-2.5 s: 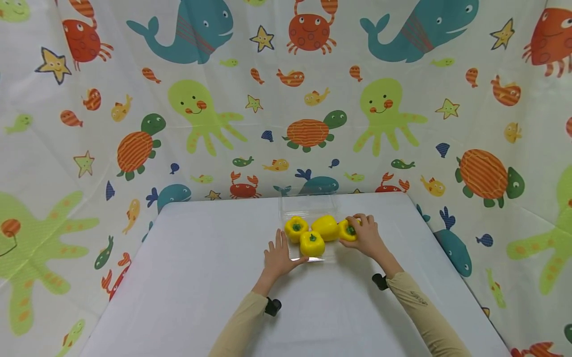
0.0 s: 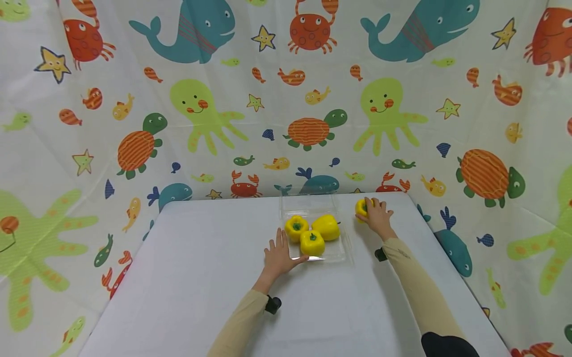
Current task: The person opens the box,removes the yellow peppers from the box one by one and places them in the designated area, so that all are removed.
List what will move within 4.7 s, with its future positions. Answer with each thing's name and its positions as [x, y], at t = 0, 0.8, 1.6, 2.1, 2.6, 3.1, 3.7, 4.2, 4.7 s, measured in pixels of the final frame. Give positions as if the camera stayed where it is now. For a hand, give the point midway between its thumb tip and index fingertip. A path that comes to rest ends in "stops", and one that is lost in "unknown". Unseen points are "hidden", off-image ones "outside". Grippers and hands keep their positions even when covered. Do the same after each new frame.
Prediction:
right hand: [357, 207] [356, 210] [358, 211] [359, 213] [353, 219] [337, 222] [326, 224] [322, 225] [320, 227]

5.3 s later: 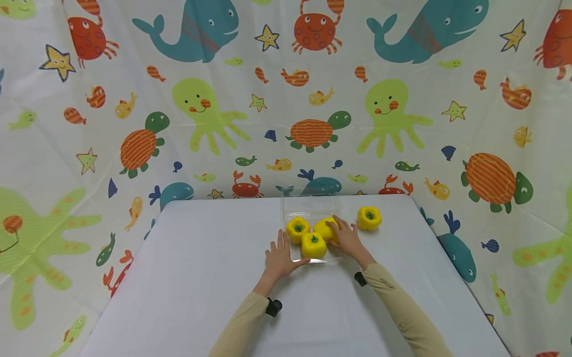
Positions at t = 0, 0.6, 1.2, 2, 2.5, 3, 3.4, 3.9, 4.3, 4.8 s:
yellow bell pepper: [327, 230] [327, 231] [328, 230] [331, 231] [333, 231] [335, 229] [339, 224] [342, 222] [348, 222] [359, 220]
right hand: [322, 233] [321, 235] [321, 234] [321, 233] [323, 230] [324, 228] [327, 223] [330, 220] [336, 220] [347, 219]

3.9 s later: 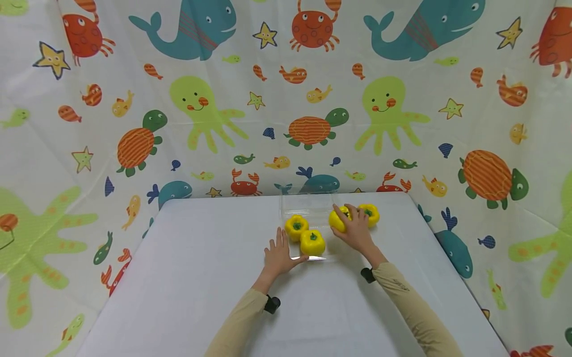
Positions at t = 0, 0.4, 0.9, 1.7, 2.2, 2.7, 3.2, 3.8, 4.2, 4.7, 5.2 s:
yellow bell pepper: [341, 219] [346, 219] [357, 217] [377, 212] [388, 211] [394, 211] [393, 208] [390, 208] [389, 212] stops
right hand: [328, 218] [334, 218] [345, 216] [364, 211] [376, 208] [384, 208] [386, 205] [383, 204] [381, 208] stops

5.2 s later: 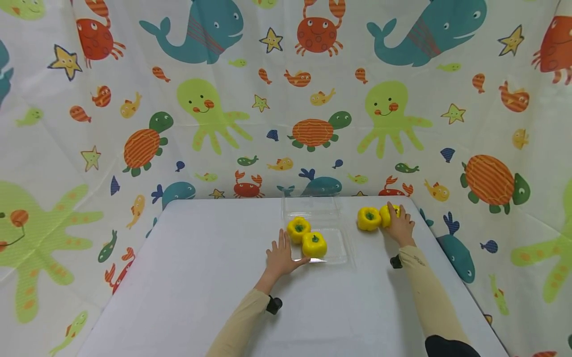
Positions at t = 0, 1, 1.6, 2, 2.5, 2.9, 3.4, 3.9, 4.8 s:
right hand: [382, 215] [385, 218] [383, 216] [376, 219] [358, 226] [348, 231] [327, 239] [312, 242] [303, 240]

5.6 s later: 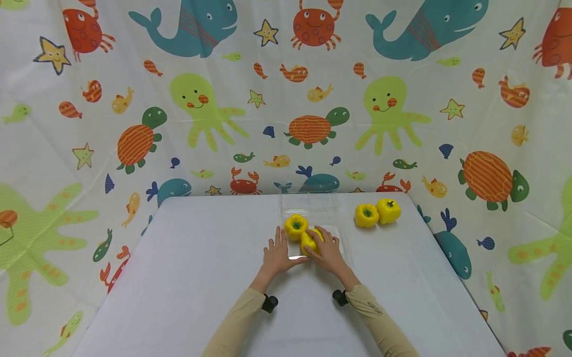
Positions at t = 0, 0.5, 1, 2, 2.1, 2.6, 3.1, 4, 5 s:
yellow bell pepper: [312, 242] [313, 241] [315, 240] [327, 236] [329, 235] [342, 235] [355, 233] [376, 236] [376, 231]
right hand: [300, 240] [301, 241] [303, 240] [317, 237] [319, 236] [333, 234] [347, 233] [368, 235] [368, 232]

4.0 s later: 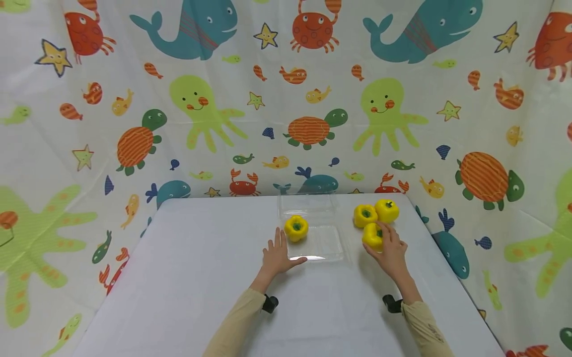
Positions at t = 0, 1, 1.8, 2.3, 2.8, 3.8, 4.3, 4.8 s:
yellow bell pepper: [374, 236] [375, 232] [381, 229] [390, 227] [392, 226] stops
right hand: [367, 235] [367, 232] [373, 230] [383, 227] [386, 227] [388, 228] stops

